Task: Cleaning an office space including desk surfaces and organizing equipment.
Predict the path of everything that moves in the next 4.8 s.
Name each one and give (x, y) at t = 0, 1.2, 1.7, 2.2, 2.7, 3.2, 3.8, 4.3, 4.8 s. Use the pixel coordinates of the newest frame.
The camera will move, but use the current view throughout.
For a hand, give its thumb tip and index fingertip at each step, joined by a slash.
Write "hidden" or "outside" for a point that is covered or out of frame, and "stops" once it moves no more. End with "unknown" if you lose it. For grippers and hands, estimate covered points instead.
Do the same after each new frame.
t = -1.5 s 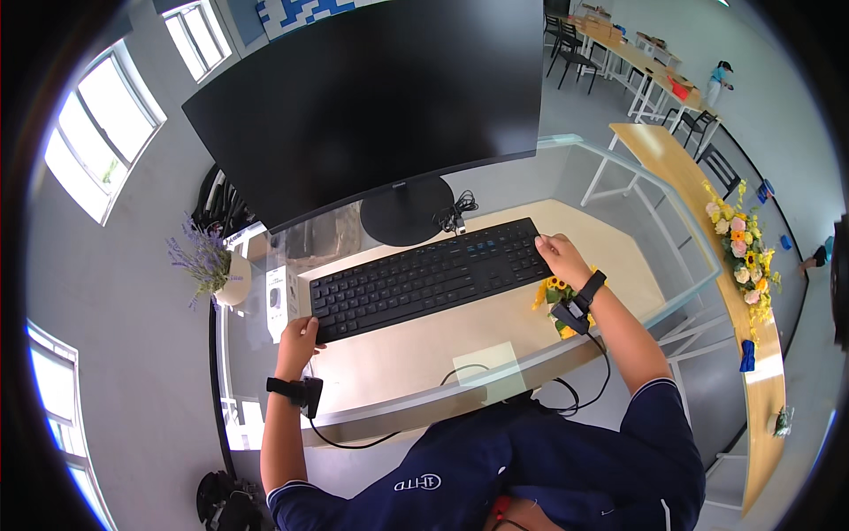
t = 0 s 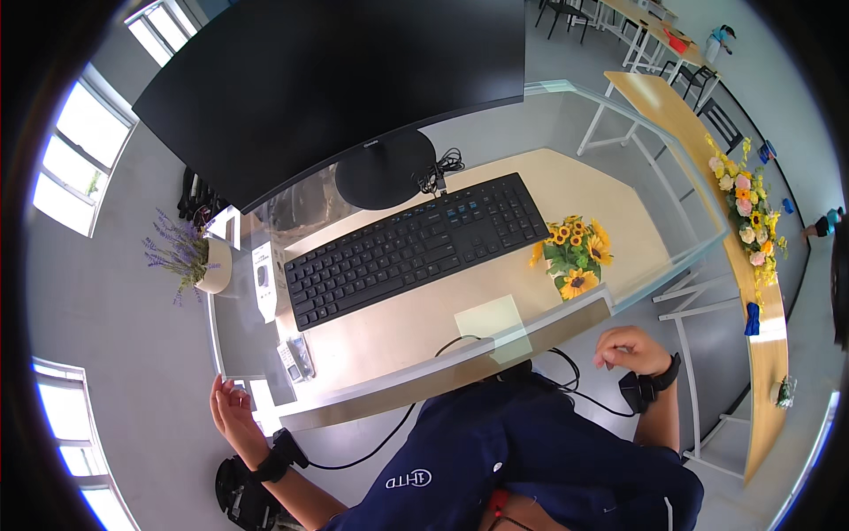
sunflowers in a white pot: (574, 258) (574, 258) (577, 257) (570, 258) (505, 284) (473, 333) (558, 401) (695, 386) (709, 195)
left hand: (218, 393)/(218, 376) (263, 395)/(264, 392) (264, 397)/(266, 394) (265, 399)/(267, 396) (265, 398)/(266, 395) (266, 396)/(264, 392) (258, 382)/(254, 379) (255, 382)/(252, 380) (263, 395)/(263, 392)
right hand: (604, 355)/(597, 359) (533, 287)/(549, 273) (549, 281)/(560, 276) (544, 276)/(553, 276) (502, 300)/(505, 295) (496, 364)/(497, 357) (554, 416)/(556, 404) (672, 405)/(679, 402) (698, 231)/(702, 226)

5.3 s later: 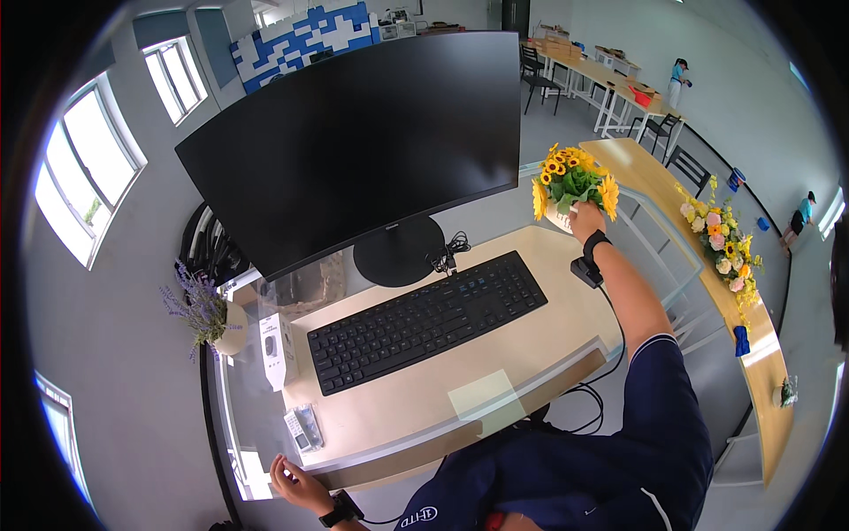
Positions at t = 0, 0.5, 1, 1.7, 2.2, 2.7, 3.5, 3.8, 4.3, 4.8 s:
wooden flap cabinet door: (443, 451) (443, 451) (443, 451) (443, 451) (443, 451) (437, 459) (443, 488) (433, 490) (430, 471) (417, 448)
left hand: (284, 464)/(284, 461) (280, 465)/(280, 462) (279, 466)/(277, 462) (318, 513)/(310, 507) outside outside outside outside outside outside
right hand: (571, 214)/(575, 210) (557, 207)/(558, 198) (651, 285)/(646, 285) (602, 400)/(604, 391) (552, 404)/(551, 405) (527, 400)/(525, 402) (545, 402)/(543, 405) (557, 385)/(548, 395) (578, 352)/(567, 368) (553, 353)/(546, 357)

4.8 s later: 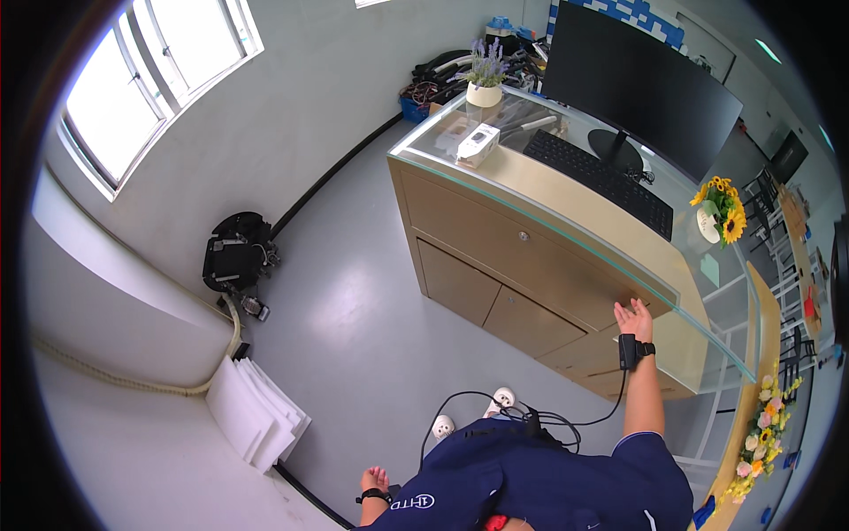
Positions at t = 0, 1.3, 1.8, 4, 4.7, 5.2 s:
right hand: (640, 299)/(632, 301) (630, 305)/(626, 302) (625, 313)/(627, 309) outside outside (684, 523)/(690, 520)

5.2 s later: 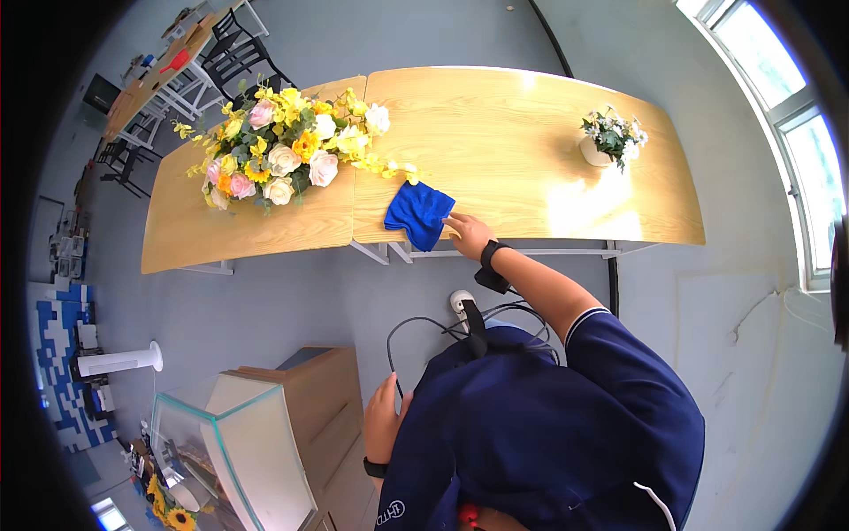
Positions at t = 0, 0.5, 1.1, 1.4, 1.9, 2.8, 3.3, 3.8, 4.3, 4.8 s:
blue cleaning cloth: (419, 212) (418, 203) (554, 205) (546, 212) (545, 210) (615, 207) (653, 206) (629, 207) (582, 210) (671, 201)
left hand: (411, 397)/(393, 379) (429, 381)/(410, 371) (432, 367)/(413, 353) (438, 398)/(421, 388) (456, 418)/(440, 410) (531, 338)/(522, 324) (579, 312)/(565, 296) (571, 326)/(554, 309) (576, 357)/(561, 346) (628, 292)/(610, 281)
right hand: (454, 235)/(445, 220) (411, 233)/(403, 215) (541, 225)/(540, 208) (535, 219)/(541, 209) (537, 214)/(540, 209) (612, 223)/(608, 207) (646, 224)/(644, 209) (608, 225)/(613, 208) (570, 232)/(565, 216) (658, 213)/(659, 202)

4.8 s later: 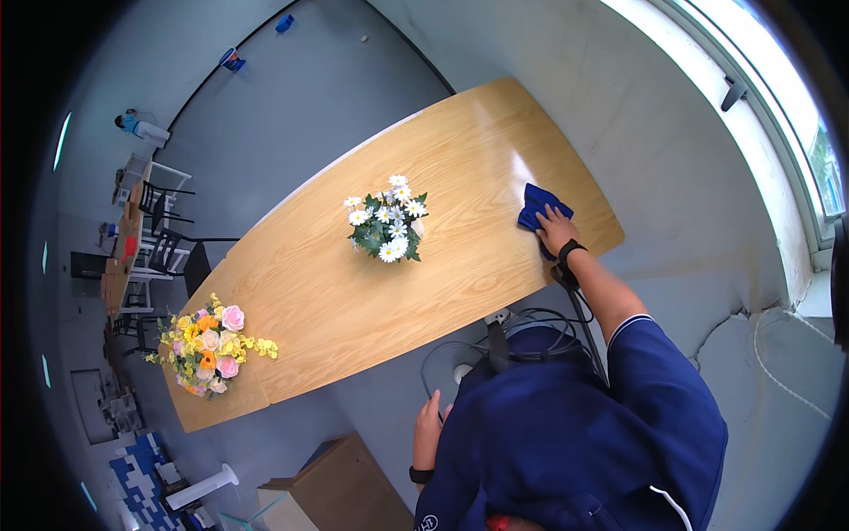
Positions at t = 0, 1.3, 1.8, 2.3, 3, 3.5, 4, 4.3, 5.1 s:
blue cleaning cloth: (544, 211) (575, 183) (593, 213) (569, 217) (415, 306) (584, 215) (596, 214) (538, 231) (441, 275)
left hand: (452, 409)/(437, 395) (481, 371)/(462, 361) (468, 390)/(451, 381) (439, 424)/(415, 416) (443, 457)/(421, 454) (456, 396)/(435, 390) (451, 399)/(433, 395) (414, 436)/(400, 430) (394, 481)/(385, 476)
right hand: (539, 231)/(538, 212) (577, 203)/(573, 185) (595, 234)/(590, 215) (561, 241)/(561, 219) (432, 318)/(420, 310) (585, 226)/(582, 215) (587, 226)/(592, 211) (532, 249)/(534, 230) (439, 278)/(428, 255)

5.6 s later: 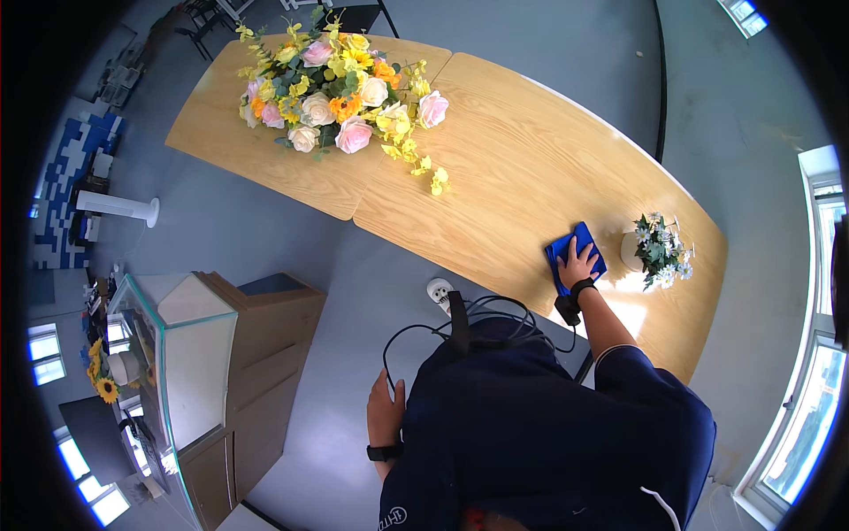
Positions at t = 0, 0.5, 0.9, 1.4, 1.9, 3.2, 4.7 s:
blue cleaning cloth: (574, 256) (477, 235) (572, 276) (614, 309) (538, 250) (406, 220) (509, 262)
left hand: (401, 384)/(386, 372) (405, 393)/(387, 383) (429, 395)/(414, 378) (440, 407)/(426, 390) (409, 396)/(395, 381) (396, 396)/(379, 388) (410, 421)/(394, 407)
right hand: (556, 260)/(572, 238) (464, 257)/(459, 224) (552, 288)/(570, 258) (591, 315)/(616, 289) (516, 266)/(532, 229) (395, 247)/(391, 214) (496, 277)/(504, 251)

